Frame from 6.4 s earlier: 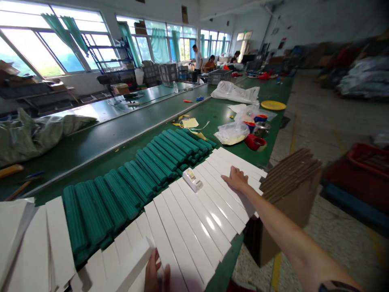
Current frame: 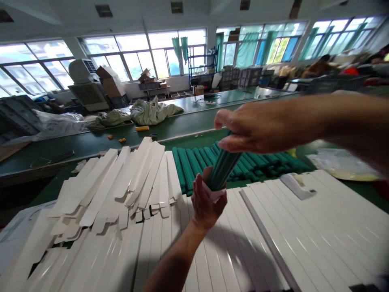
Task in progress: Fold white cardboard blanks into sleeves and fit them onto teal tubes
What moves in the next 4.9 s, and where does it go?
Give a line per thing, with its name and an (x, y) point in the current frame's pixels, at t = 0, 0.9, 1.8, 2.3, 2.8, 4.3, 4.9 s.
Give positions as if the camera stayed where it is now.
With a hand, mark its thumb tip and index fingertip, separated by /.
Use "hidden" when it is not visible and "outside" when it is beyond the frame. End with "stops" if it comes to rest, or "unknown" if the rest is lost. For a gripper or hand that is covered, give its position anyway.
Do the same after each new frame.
white cardboard sleeve: (214, 195) (206, 194) (201, 193) (202, 198) (202, 196) (215, 195) (212, 196)
bundle of teal tubes: (224, 165) (208, 179) hidden hidden hidden hidden hidden
left hand: (225, 193)/(202, 179) (197, 177)/(199, 167) (188, 177)/(196, 167) (198, 182)/(203, 171) (200, 182)/(208, 172) (206, 191)/(217, 179) (208, 190)/(217, 179)
right hand: (218, 128)/(224, 134) (213, 179)/(204, 171) (213, 177)/(203, 168) (193, 191)/(198, 170) (192, 193)/(195, 169) (298, 188)/(308, 189) unknown

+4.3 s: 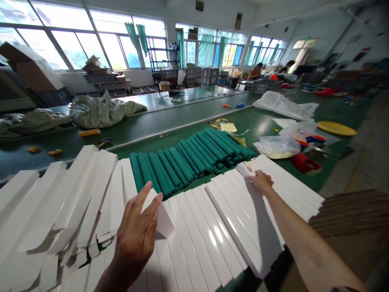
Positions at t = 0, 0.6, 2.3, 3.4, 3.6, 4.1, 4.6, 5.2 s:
white cardboard sleeve: (162, 217) (154, 225) (120, 263) (139, 226) (142, 233) (180, 222) (210, 214) (194, 231)
white cardboard sleeve: hidden hidden hidden hidden hidden hidden (122, 193) (136, 202)
white tape dispenser: (247, 171) hidden (227, 190) stops
left hand: (154, 213)/(162, 197) (156, 210)/(163, 195) (148, 215)/(154, 200) (154, 215)/(160, 194) (152, 219)/(157, 198) (159, 200)/(145, 178) (122, 228)/(123, 205) (127, 202)/(118, 192)

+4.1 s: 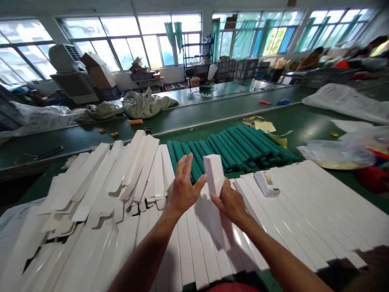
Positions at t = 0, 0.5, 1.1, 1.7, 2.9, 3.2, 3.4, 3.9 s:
white cardboard sleeve: (219, 199) (242, 206) (239, 203) stops
white cardboard sleeve: hidden (167, 169) (187, 173) (170, 192) (206, 178) (211, 170) (216, 173) (219, 183)
left hand: (205, 176)/(194, 157) (167, 195)/(169, 178) (190, 167)/(184, 159) (176, 178)/(168, 173) (219, 172)/(196, 156) (226, 178)/(204, 160) (231, 181)/(210, 163) (231, 184)/(210, 165)
right hand: (214, 193)/(223, 181) (240, 201)/(242, 193) unknown

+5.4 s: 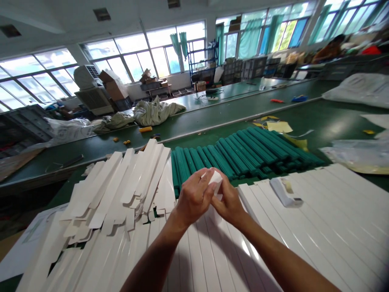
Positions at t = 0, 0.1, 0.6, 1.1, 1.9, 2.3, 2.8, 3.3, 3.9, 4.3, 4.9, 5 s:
white cardboard sleeve: (215, 188) (215, 189) (214, 194) (216, 201) (224, 204) (222, 204) (222, 203) (221, 204) (218, 203) (208, 202) (214, 188) (215, 189)
left hand: (213, 184)/(217, 171) (213, 184)/(218, 171) (211, 180)/(217, 171) (214, 186)/(221, 172) (215, 191)/(228, 178) (215, 191)/(226, 179) (214, 190)/(223, 179) (214, 190)/(222, 178) (212, 189)/(220, 176) (207, 186)/(212, 174) (216, 190)/(204, 167) (216, 191)/(207, 168)

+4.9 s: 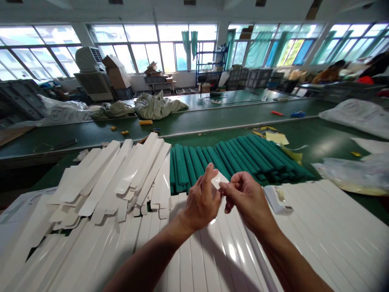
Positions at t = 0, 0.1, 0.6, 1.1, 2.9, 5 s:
white cardboard sleeve: (219, 188) (220, 189) (212, 194) (228, 213) hidden hidden
white cardboard sleeve: hidden hidden hidden hidden (147, 175) (231, 190)
left hand: (219, 190)/(212, 166) (219, 191)/(215, 167) (212, 196)/(217, 177) (189, 177)/(179, 166) (146, 194)/(152, 193) (241, 197)/(221, 174)
right hand: (220, 182)/(233, 185) (221, 181)/(234, 185) (212, 196)/(221, 198) (219, 203)/(227, 192) (207, 183)/(211, 182) unknown

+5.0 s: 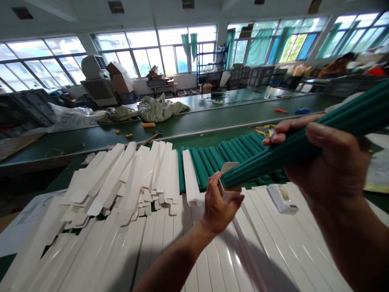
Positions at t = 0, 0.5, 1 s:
white cardboard sleeve: (230, 188) (223, 189) (229, 176)
left hand: (240, 195)/(220, 172) (248, 199)/(213, 173) (240, 199)/(226, 171)

